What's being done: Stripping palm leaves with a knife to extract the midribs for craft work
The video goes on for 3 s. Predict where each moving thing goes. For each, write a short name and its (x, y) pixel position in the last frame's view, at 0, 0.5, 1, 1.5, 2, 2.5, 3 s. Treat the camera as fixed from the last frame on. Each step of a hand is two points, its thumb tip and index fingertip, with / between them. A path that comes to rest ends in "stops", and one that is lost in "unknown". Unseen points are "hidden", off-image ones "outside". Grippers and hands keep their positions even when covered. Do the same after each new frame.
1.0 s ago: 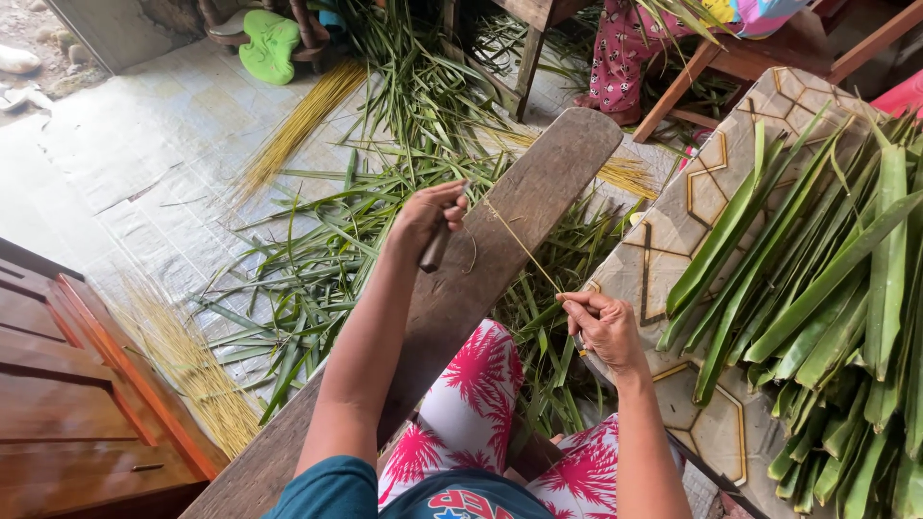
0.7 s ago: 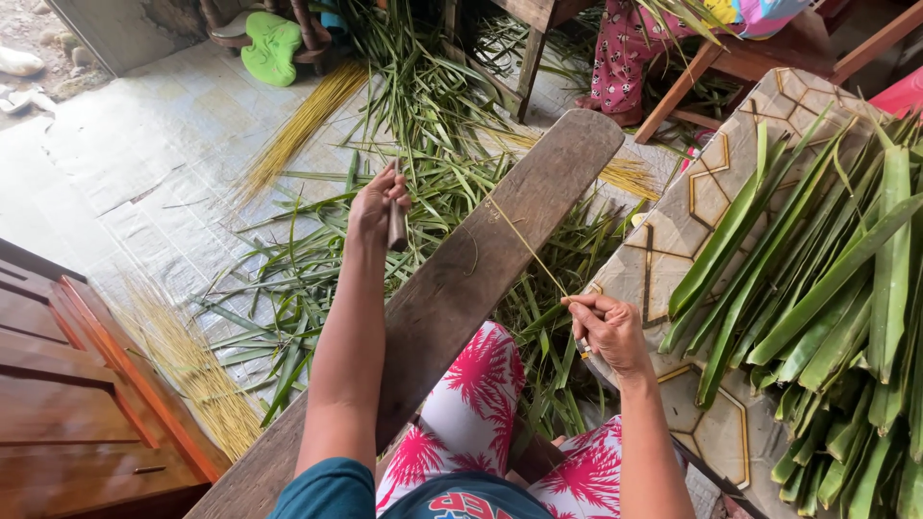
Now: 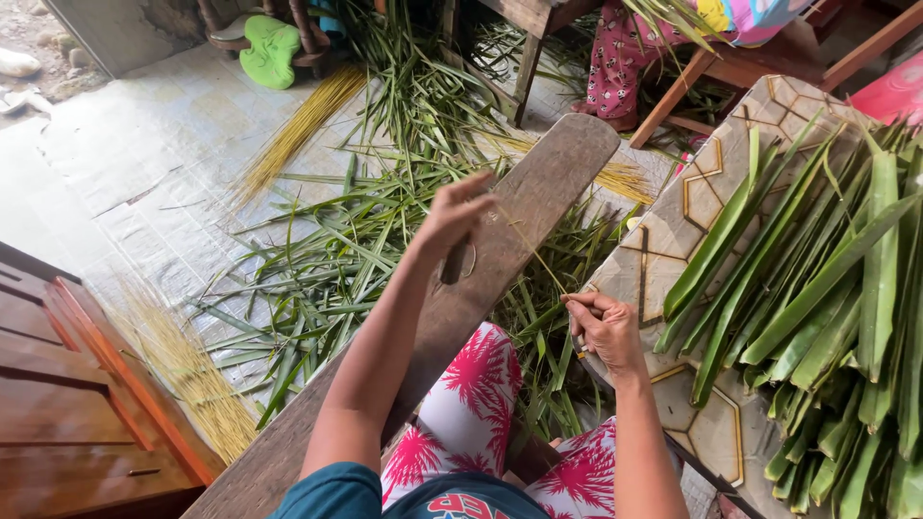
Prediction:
small knife with wooden handle: (459, 251) (428, 224) (491, 231) (332, 192) (191, 292) (166, 354) (202, 286)
thin yellow palm midrib: (532, 251) (540, 233) (543, 262) (523, 251) hidden hidden hidden
left hand: (501, 202)/(494, 174) (459, 188)/(452, 173) (506, 230)/(509, 220) (352, 183)/(345, 180) (207, 304)/(195, 303) (179, 363)/(171, 356) (206, 294)/(207, 300)
right hand: (567, 304)/(564, 297) (574, 300)/(570, 292) (572, 304)/(569, 297) (568, 311)/(565, 306) (569, 302)/(565, 298) (594, 301)/(591, 298) (463, 354)/(444, 341)

